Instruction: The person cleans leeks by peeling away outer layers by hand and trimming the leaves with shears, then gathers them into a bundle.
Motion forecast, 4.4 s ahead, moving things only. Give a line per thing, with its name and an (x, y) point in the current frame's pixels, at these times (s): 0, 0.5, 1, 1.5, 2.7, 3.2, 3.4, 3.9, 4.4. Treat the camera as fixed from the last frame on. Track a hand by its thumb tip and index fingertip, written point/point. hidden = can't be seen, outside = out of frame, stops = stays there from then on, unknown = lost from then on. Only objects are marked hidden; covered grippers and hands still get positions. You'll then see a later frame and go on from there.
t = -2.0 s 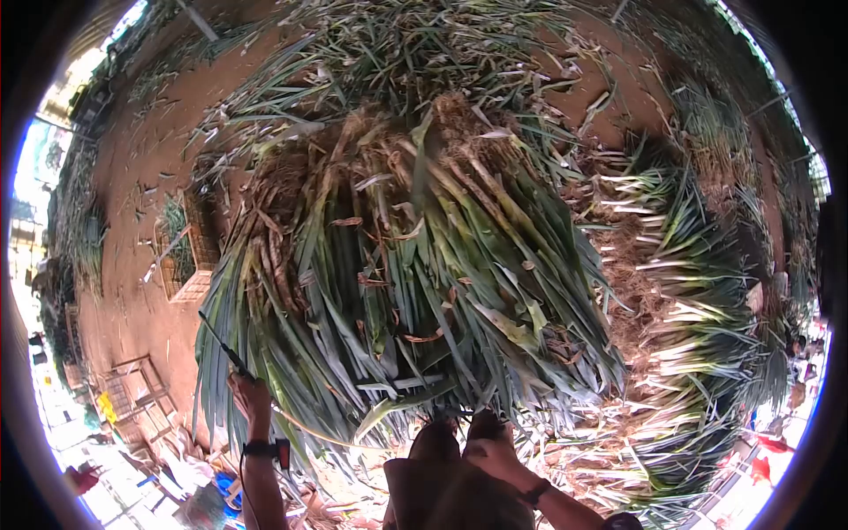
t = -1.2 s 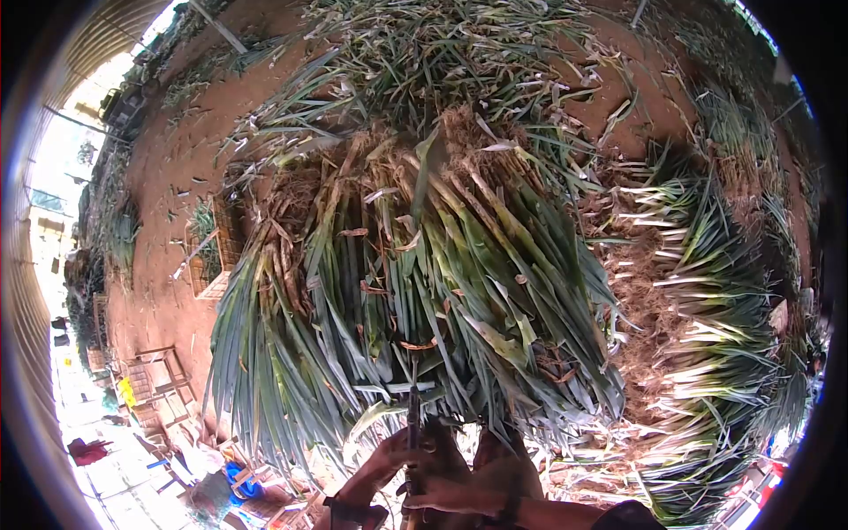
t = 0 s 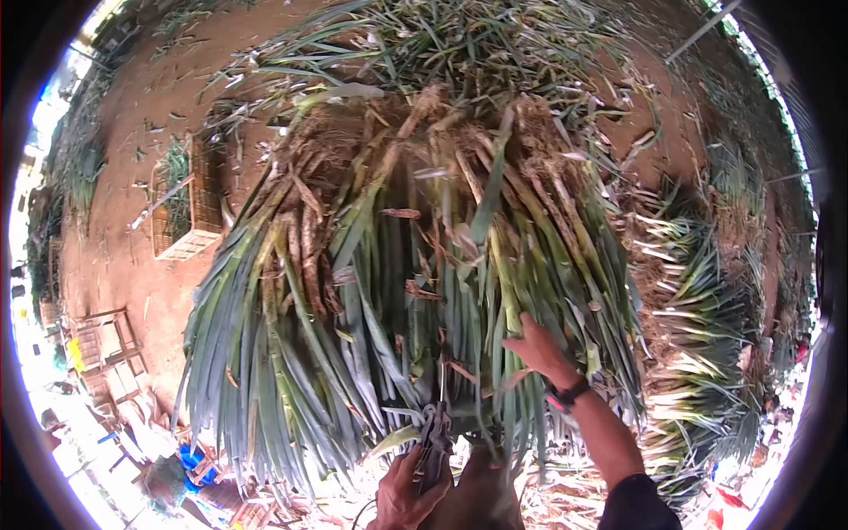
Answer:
air blow gun with hose: (436, 435) (575, 466) (605, 371) (609, 480) (558, 302) (331, 392) (340, 402) (512, 427) (544, 465)
slender leek: (506, 285) (591, 353) (615, 370) (601, 375) (578, 364) (361, 349) (337, 326) (350, 329) (350, 329)
slender leek: hidden hidden hidden hidden hidden hidden (583, 276) (585, 273) (580, 367)
left hand: (443, 482)/(418, 445) (569, 503)/(566, 476) (615, 403)/(599, 388) (619, 508)/(602, 489) (565, 329)/(547, 323) (359, 434)/(336, 394) (372, 446)/(332, 403) (515, 470)/(496, 437) (552, 498)/(533, 475)
right hand: (503, 343)/(517, 323) (579, 442)/(589, 406) (606, 442)/(613, 394) (600, 426)/(616, 390) (583, 425)/(593, 395) (427, 451)/(428, 410) (363, 405)/(370, 376) (573, 319)/(588, 308) (572, 401)/(566, 384)

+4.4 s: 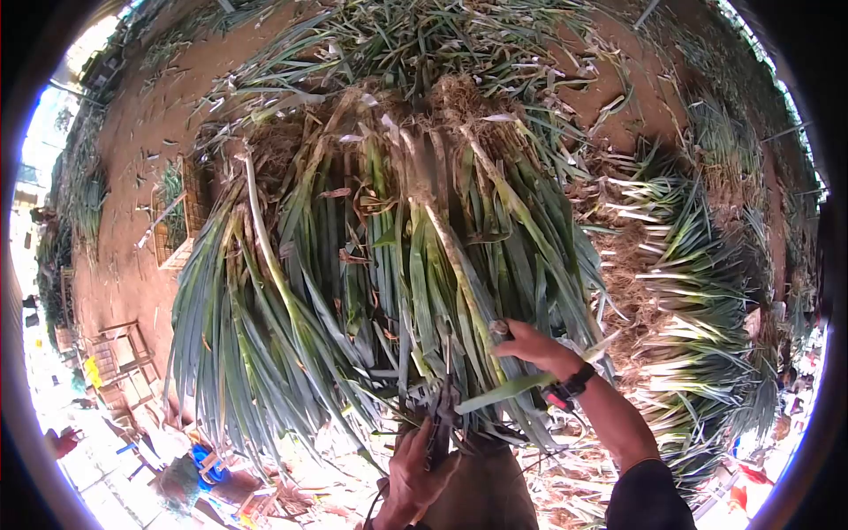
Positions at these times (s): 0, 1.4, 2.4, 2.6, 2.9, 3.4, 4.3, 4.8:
air blow gun with hose: (443, 413) (457, 426) (513, 420) (514, 409) (504, 328) (493, 307) (257, 339) (400, 376)
slender leek: (474, 307) (547, 306) (515, 333) (525, 346) (536, 356) (530, 356) (303, 285) (303, 285)
thick leek: hidden hidden hidden hidden hidden (424, 227) (424, 227) (457, 240)
left hand: (458, 455)/(428, 421) (468, 466)/(447, 439) (522, 463)/(504, 435) (522, 445)/(506, 416) (517, 353)/(501, 336) (509, 341)/(491, 328) (280, 389)/(257, 357) (409, 422)/(382, 383)
right hand: (492, 352)/(489, 336) (634, 111)/(643, 99) (523, 388)/(538, 376) (535, 404)/(548, 393) (546, 415)/(556, 397) (542, 415)/(541, 385) (363, 302)/(367, 300) (478, 313)/(490, 263)

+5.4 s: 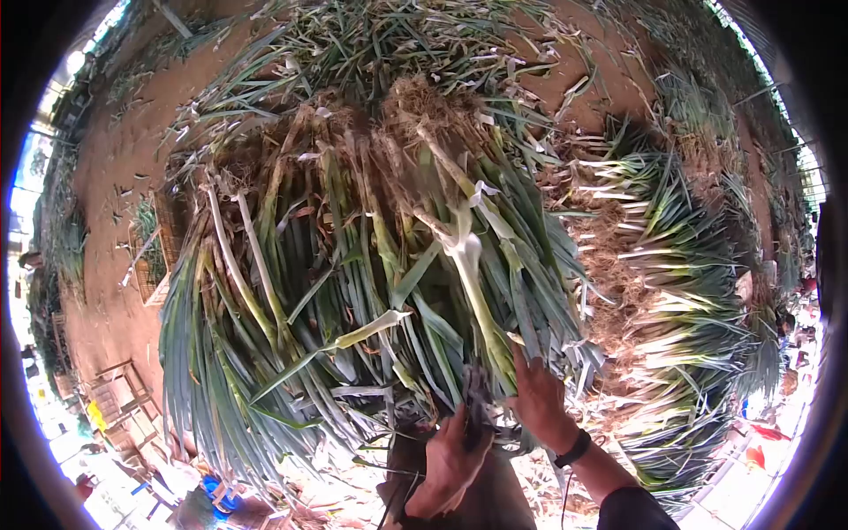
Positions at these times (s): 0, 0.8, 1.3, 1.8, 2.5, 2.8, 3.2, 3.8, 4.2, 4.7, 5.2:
air blow gun with hose: (476, 397) (480, 336) (460, 340) (209, 380) (347, 391) (422, 420) (467, 403) (474, 321) (451, 258) (448, 341) (418, 411)
thick leek: (486, 325) (526, 312) (503, 310) (278, 337) (303, 326) stops
large thick leek: hidden hidden (366, 258) (366, 258) (416, 254) (470, 303) (488, 341) (508, 326) (506, 322) (494, 307) (460, 274)
left hand: (490, 434)/(466, 403) (492, 370)/(475, 352) (459, 369)/(450, 342) (238, 412)/(218, 385) (364, 436)/(330, 398) (430, 467)/(404, 426) (480, 439)/(450, 404) (489, 355)/(465, 332) (465, 286)/(446, 286) (455, 373)/(436, 343) (409, 460)/(397, 416)
right hand: (510, 401)/(519, 341) (557, 377)/(544, 352) (538, 409)/(520, 377) (297, 400)/(301, 357) (444, 314)/(451, 280) (507, 377)/(519, 333) (517, 416)/(525, 373) (537, 400)/(537, 358) (532, 392)/(531, 356) (508, 386)/(509, 350) (471, 388)/(470, 328)

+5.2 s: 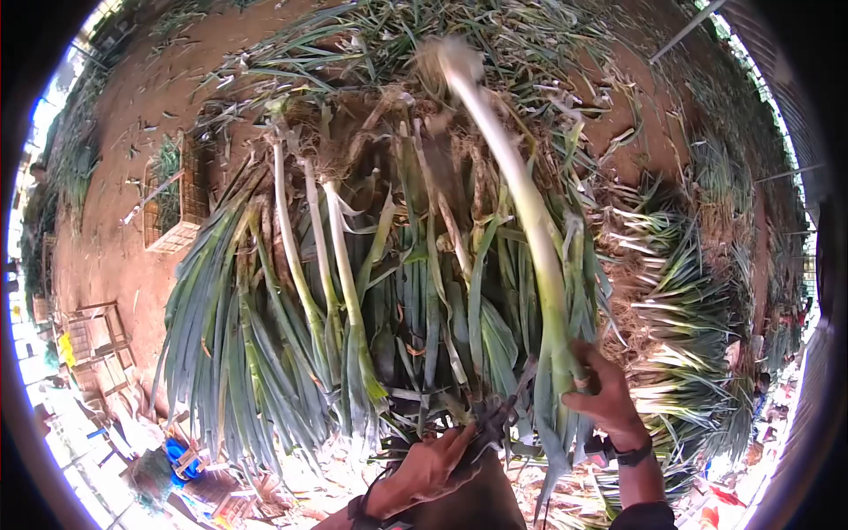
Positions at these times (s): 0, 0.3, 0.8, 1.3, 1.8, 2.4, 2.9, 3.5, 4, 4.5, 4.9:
air blow gun with hose: (493, 421) (290, 381) (315, 393) (366, 378) (477, 428) (528, 454) (518, 349) (519, 334) (495, 349) (277, 356) (338, 387)
large thick leek: (553, 298) (350, 303) (337, 298) stops
leek with broad leaves: hidden hidden hidden (506, 274) (519, 352) (519, 372) (524, 377) (532, 377) (533, 381) (366, 341) (375, 293)
dry brown leek leaf: hidden (544, 344) (425, 339) (605, 137) hidden hidden hidden hidden hidden hidden hidden
left hand: (475, 468)/(472, 425) (323, 416)/(282, 378) (340, 431)/(301, 395) (388, 421)/(350, 379) (485, 474)/(458, 436) (536, 492)/(511, 461) (534, 378)/(517, 365) (528, 358)/(512, 351) (503, 372)/(487, 366) (304, 413)/(279, 365) (364, 438)/(327, 385)
right hand: (562, 402)/(566, 349) (394, 424)/(389, 356) (461, 346)/(465, 349) (492, 310)/(506, 274) (536, 395)/(542, 351) (539, 410)/(544, 373) (545, 404)/(553, 367) (548, 405)/(547, 390) (537, 426)/(549, 409) (404, 441)/(416, 404) (385, 313)/(387, 314)

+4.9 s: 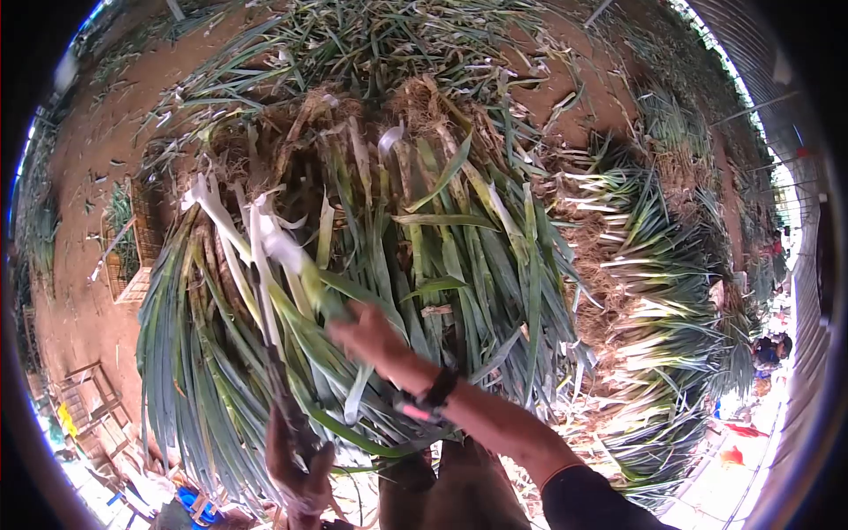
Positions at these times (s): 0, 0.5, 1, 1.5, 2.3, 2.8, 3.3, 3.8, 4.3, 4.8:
air blow gun with hose: (288, 404) (380, 379) (510, 406) (493, 346) (464, 435) (514, 403) (521, 312) (515, 355) (314, 385) (429, 391)
leek with broad leaves: (325, 302) (286, 358) stops
slender leek: (513, 236) (518, 244) (523, 328) (507, 337) (517, 297) (509, 314) (537, 346) (540, 337) (338, 289) (338, 289)
slender leek: hidden hidden hidden hidden hidden hidden hidden hidden (477, 228) (478, 251)
loose green leek leaves: hidden hidden hidden (549, 293) (424, 134) (507, 98) (507, 98) hidden hidden hidden
left hand: (324, 452)/(277, 403) (416, 427)/(365, 389) (526, 450)/(495, 414) (512, 382)/(479, 350) (488, 470)/(447, 444) (529, 437)/(495, 408) (528, 341)/(505, 318) (520, 385)/(504, 350) (355, 423)/(304, 385) (448, 433)/(409, 394)
right hand: (324, 321)/(329, 322) (518, 276)/(538, 263) (536, 370)/(530, 370) (531, 381)/(535, 379) (583, 146)/(554, 146) (519, 362)/(524, 336) (555, 399)/(545, 384) (571, 406)/(552, 379) (412, 316)/(416, 305) (477, 289)/(492, 271)

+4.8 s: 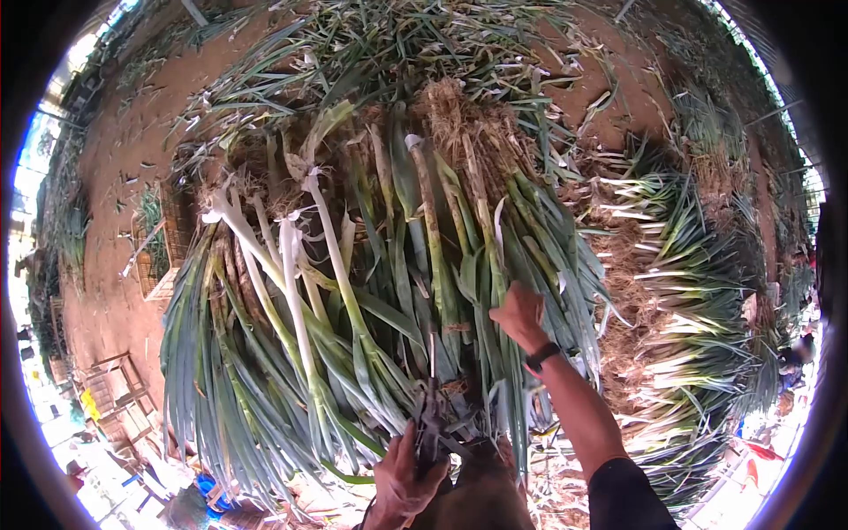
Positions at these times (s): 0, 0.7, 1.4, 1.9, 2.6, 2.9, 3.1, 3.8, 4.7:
air blow gun with hose: (431, 419) (542, 430) (550, 372) (544, 325) (289, 411) (324, 409) (371, 403) (455, 423) (529, 381)
slender leek: (498, 272) (556, 347) (569, 351) (568, 350) (317, 354) (308, 333) stops
leek with brown skin: hidden hidden hidden hidden hidden hidden (501, 237) (534, 274) (544, 340)
left hand: (446, 461)/(410, 421) (547, 465)/(529, 432) (559, 407)/(538, 381) (554, 347)/(536, 339) (325, 442)/(284, 405) (353, 448)/(316, 410) (400, 451)/(354, 412) (465, 468)/(431, 430) (541, 406)/(518, 377)
right hand: (498, 309)/(514, 291) (555, 414)/(573, 370) (575, 415)/(584, 367) (576, 414)/(581, 368) (372, 456)/(365, 393) (439, 341)/(438, 330) (480, 293)/(481, 289) (541, 321)/(552, 280) (546, 394)/(556, 368)

